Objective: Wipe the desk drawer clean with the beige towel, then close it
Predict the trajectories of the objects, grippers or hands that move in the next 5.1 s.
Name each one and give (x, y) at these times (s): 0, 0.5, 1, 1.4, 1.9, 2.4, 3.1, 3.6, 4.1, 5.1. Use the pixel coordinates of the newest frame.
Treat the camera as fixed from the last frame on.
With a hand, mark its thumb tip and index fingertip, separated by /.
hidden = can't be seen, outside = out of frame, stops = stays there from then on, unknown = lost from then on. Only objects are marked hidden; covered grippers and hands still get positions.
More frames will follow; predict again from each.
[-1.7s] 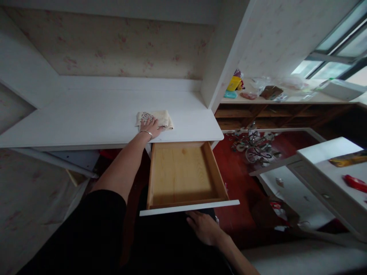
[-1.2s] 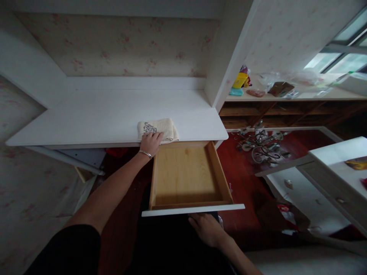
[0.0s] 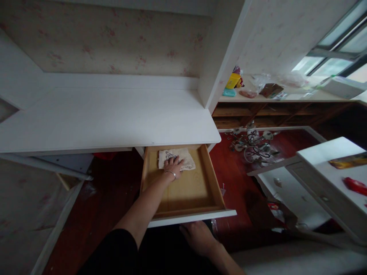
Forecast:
beige patterned towel: (176, 160) (191, 177) (182, 190) (165, 189) (166, 160) (188, 162) (179, 189) (165, 181) (174, 161) (177, 188)
left hand: (182, 172)/(184, 161) (202, 196)/(202, 184) (184, 205)/(185, 202) (159, 202)/(168, 196) (165, 169)/(172, 163) (192, 172)/(198, 168) (178, 203)/(187, 197) (158, 195)/(168, 183) (174, 173)/(180, 163) (171, 206)/(181, 197)

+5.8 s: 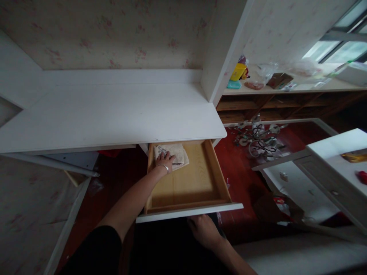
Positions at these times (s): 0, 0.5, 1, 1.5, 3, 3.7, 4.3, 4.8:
beige patterned towel: (171, 156) (193, 156) (196, 182) (173, 186) (196, 184) (169, 167) (193, 158) (186, 185)
left hand: (170, 168)/(174, 157) (195, 172)/(201, 161) (193, 196)/(201, 191) (173, 199)/(177, 195) (195, 196)/(201, 196) (165, 172)/(168, 170) (194, 168)/(198, 164) (183, 199)/(188, 197)

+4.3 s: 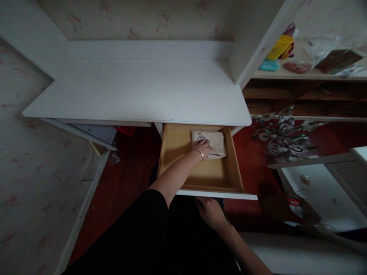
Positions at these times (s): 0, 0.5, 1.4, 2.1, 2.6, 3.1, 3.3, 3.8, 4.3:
beige patterned towel: (208, 144) (197, 169) (184, 139) (181, 141) (198, 146) (216, 151) (222, 152) (200, 175) (170, 155)
left hand: (207, 154)/(213, 151) (193, 181)/(198, 180) (187, 154)/(191, 143) (183, 148)/(182, 138) unknown

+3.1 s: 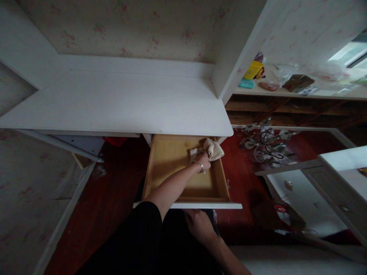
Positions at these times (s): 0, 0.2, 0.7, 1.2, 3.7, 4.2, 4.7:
beige patterned towel: (203, 160) (209, 162) (187, 186) (158, 166) (207, 177) (169, 181) (159, 151)

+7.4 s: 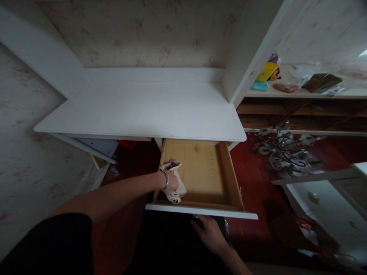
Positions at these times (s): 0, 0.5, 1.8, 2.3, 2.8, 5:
beige patterned towel: (173, 181) (170, 152) (163, 153) (159, 198) (230, 211) (178, 216)
left hand: (171, 190)/(171, 191) (170, 154)/(170, 156) (159, 161)/(167, 155) (155, 204)/(161, 203) (227, 219)/(227, 215) (165, 233)/(182, 235)

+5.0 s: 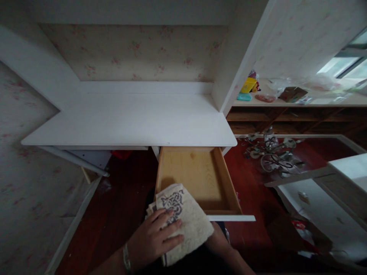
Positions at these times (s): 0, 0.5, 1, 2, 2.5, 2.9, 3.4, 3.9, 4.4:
beige patterned towel: (179, 222) (159, 212) (143, 204) (167, 157) (172, 152) (210, 152) (192, 159) (171, 154) (194, 151)
wooden drawer with white front: (195, 182) (192, 175) (191, 160) (188, 149) stops
right hand: (196, 226)/(194, 227) (196, 214)/(189, 211) (192, 177)/(186, 175) (223, 136)/(223, 131) (223, 135)/(226, 133) stops

